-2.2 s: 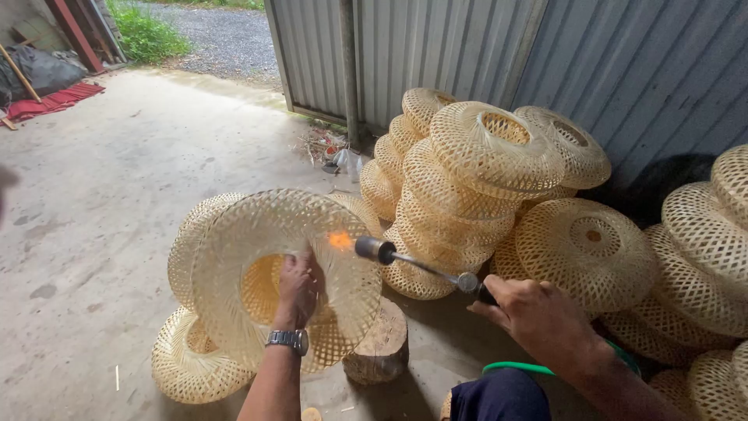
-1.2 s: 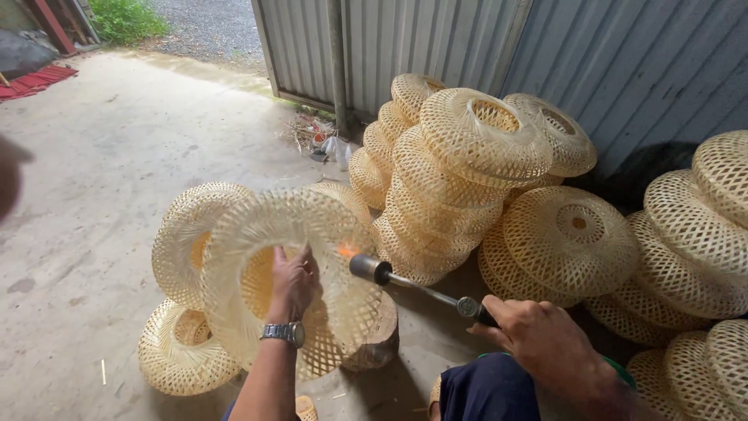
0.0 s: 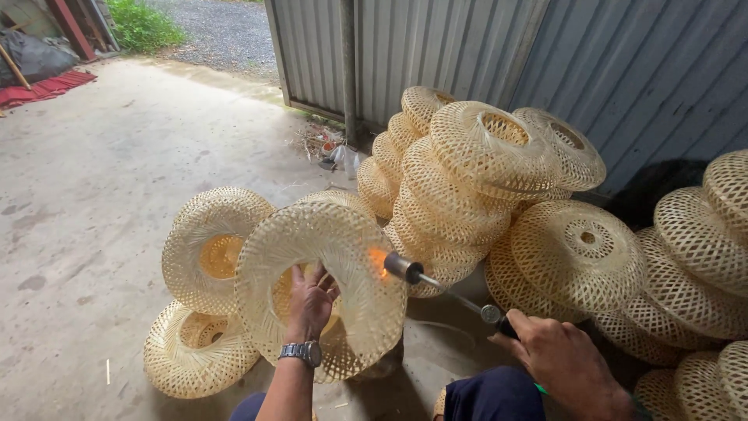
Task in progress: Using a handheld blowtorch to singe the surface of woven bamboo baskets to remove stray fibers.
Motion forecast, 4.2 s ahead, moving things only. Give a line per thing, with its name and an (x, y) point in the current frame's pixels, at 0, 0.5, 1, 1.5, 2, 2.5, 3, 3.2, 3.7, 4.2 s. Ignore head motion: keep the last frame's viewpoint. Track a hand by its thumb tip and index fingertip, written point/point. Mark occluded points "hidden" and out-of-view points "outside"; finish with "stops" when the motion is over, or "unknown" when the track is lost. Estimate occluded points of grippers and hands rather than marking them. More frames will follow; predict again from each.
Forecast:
woven bamboo basket: (320, 290) (306, 286) (284, 273) (264, 268) (280, 277) (284, 277) (331, 289) (329, 290) (276, 295) (257, 261)
gas blowtorch with green hose: (459, 298) (435, 276) (394, 223) (386, 231) (409, 261) (408, 266) (342, 228) (399, 217) (393, 233) (376, 221)
left hand: (319, 266)/(311, 258) (295, 253)/(305, 249) (275, 236)/(272, 235) (250, 234)/(245, 230) (246, 241)/(249, 238) (281, 242)/(281, 241) (322, 258)/(327, 256) (303, 258)/(310, 258) (248, 264)/(267, 249) (253, 254)/(269, 268)
right hand: (497, 342)/(524, 340) (468, 310)/(490, 307) (427, 259)/(451, 255) (429, 263)/(454, 257) (453, 297)/(473, 285) (450, 302)/(468, 287) (387, 258)/(401, 251) (436, 251)/(453, 246) (424, 268)/(442, 257) (416, 251)/(442, 247)

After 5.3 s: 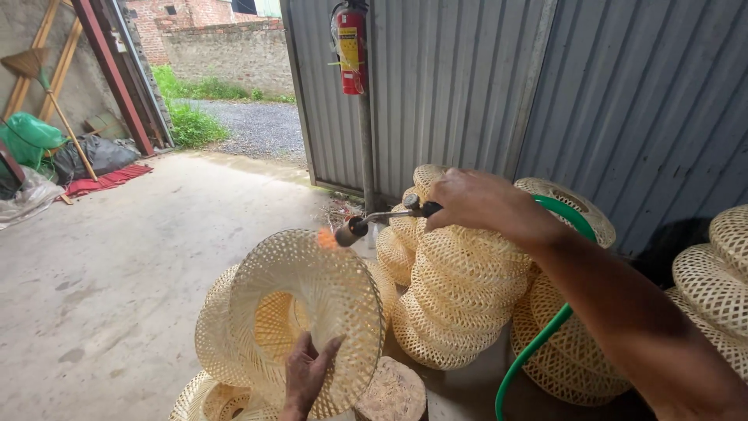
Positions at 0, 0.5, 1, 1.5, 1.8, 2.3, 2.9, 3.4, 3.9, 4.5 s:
woven bamboo basket: (306, 322) (348, 320) (365, 323) (378, 335) (372, 332) (332, 314) (289, 326) (315, 373) (328, 356) (399, 378)
gas blowtorch with green hose: (392, 215) (350, 241) (357, 261) (398, 245) (405, 248) (422, 255) (418, 297) (450, 353) (472, 346) (433, 316)
left hand: (339, 340)/(324, 351) (388, 363)/(360, 357) (400, 382)/(386, 362) (371, 374)/(362, 375) (363, 373)/(355, 375) (367, 372)/(351, 345) (327, 310)/(318, 335) (281, 333)/(295, 332) (353, 326)/(351, 336) (396, 407)/(396, 398)
right hand: (428, 234)/(446, 217) (393, 252)/(404, 235) (410, 270)/(424, 256) (451, 261)/(454, 252) (446, 269)/(463, 254) (457, 280)/(478, 268) (458, 322)/(479, 317) (490, 386)/(506, 368) (509, 379)/(526, 374) (458, 336)/(472, 330)

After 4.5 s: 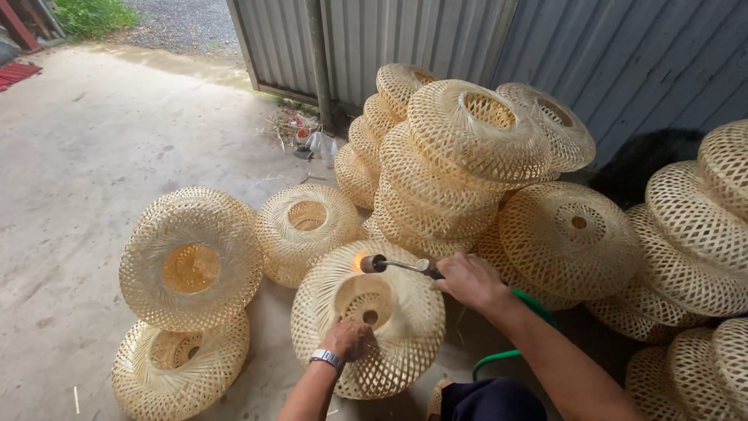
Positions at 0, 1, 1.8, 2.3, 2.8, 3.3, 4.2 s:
woven bamboo basket: (368, 318) (354, 321) (366, 326) (374, 327) (355, 323) stops
gas blowtorch with green hose: (406, 265) (392, 272) (375, 282) (400, 275) (390, 297) (375, 315) (357, 306)
left hand: (366, 347)/(365, 338) (372, 348)/(363, 319) (366, 358)/(371, 337) (372, 388)/(367, 328) (353, 366)/(345, 334) (367, 389)/(343, 333) (316, 347)/(302, 356)
right hand: (435, 288)/(451, 278) (420, 292)/(432, 275) (406, 300)/(420, 292) (419, 300)/(432, 290) (419, 321)/(431, 309) (389, 314)/(390, 303) (384, 321)/(397, 315)

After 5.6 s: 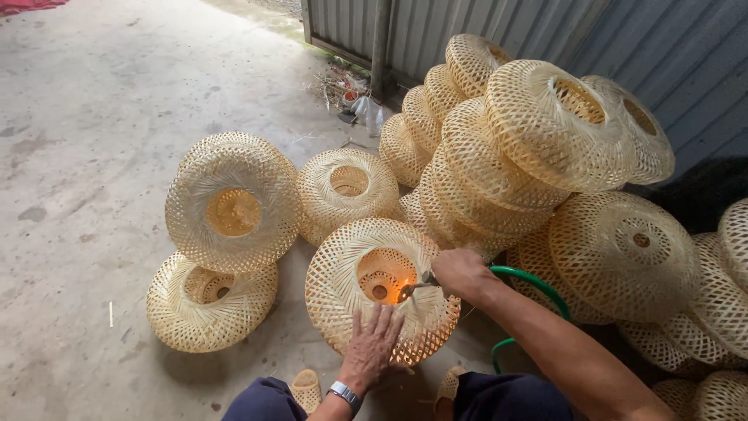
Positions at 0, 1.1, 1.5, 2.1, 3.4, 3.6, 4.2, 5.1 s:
woven bamboo basket: (382, 291) (381, 297) (389, 321) (388, 324) (381, 318) (377, 312) (370, 310) (351, 286)
gas blowtorch with green hose: (421, 284) (394, 290) (416, 293) (401, 305) (403, 278) (419, 263) (446, 277) (482, 248)
left hand: (409, 366)/(400, 312) (391, 327)/(384, 310) (379, 339)/(385, 305) (414, 389)/(399, 346) (392, 343)/(387, 335) (382, 344)/(381, 320) (405, 359)/(393, 324) (375, 295)/(360, 271)
right hand: (441, 283)/(443, 276) (422, 307)/(423, 295) (435, 292)/(437, 296) (434, 315)/(434, 310) (437, 289)/(441, 290) (454, 284)/(464, 271) (483, 304)/(492, 288) (522, 290)/(533, 277)

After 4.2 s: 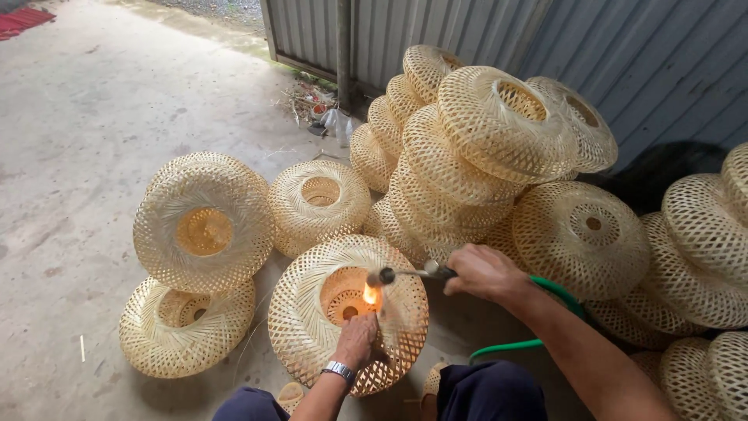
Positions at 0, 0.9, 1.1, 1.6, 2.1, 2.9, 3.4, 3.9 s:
woven bamboo basket: (348, 313) (324, 291) (332, 274) (348, 302) (356, 306) (358, 312) stops
gas blowtorch with green hose: (414, 272) (441, 241) (452, 212) (421, 253) (373, 261) (357, 221) (361, 237) (354, 235)
left hand: (385, 357)/(372, 325) (348, 297)/(333, 275) (293, 273)/(306, 257) (307, 312)/(324, 296) (307, 319)/(298, 302) (307, 328)/(307, 316) (310, 345)/(314, 332) (366, 325)/(335, 291)
right hand: (450, 294)/(458, 278) (479, 276)/(490, 264) (493, 245)/(499, 236) (460, 283)/(470, 266) (416, 285)/(428, 268) (393, 228)/(400, 210) (386, 233)/(387, 232) (383, 242)/(384, 241)

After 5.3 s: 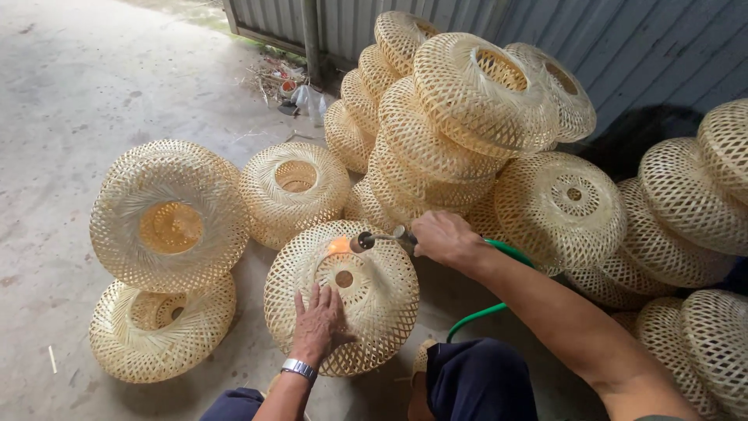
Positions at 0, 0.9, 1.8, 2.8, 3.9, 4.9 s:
gas blowtorch with green hose: (387, 236) (412, 247) (362, 247) (402, 235) (364, 251) (399, 278)
left hand: (359, 344)/(333, 289) (302, 307)/(253, 325) (306, 301)/(252, 305) (349, 343)/(343, 284) (286, 312)/(245, 343) (299, 299)/(241, 302)
right hand: (419, 255)/(426, 243) (441, 263)/(449, 245) (396, 257)/(400, 255) (431, 258)/(439, 248) (398, 261)/(402, 256) (435, 298)/(447, 281)

